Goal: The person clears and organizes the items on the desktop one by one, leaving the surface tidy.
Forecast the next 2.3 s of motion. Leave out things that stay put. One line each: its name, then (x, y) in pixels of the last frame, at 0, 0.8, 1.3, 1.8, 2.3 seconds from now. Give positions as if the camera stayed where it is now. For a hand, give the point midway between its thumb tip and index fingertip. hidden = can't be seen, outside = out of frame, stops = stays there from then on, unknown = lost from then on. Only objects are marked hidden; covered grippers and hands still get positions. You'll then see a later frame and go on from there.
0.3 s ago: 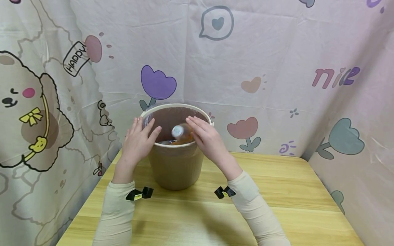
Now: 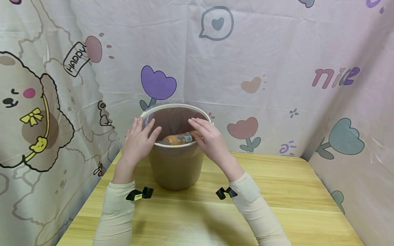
right hand: (186, 127) (203, 135) (217, 146) (233, 157) unknown

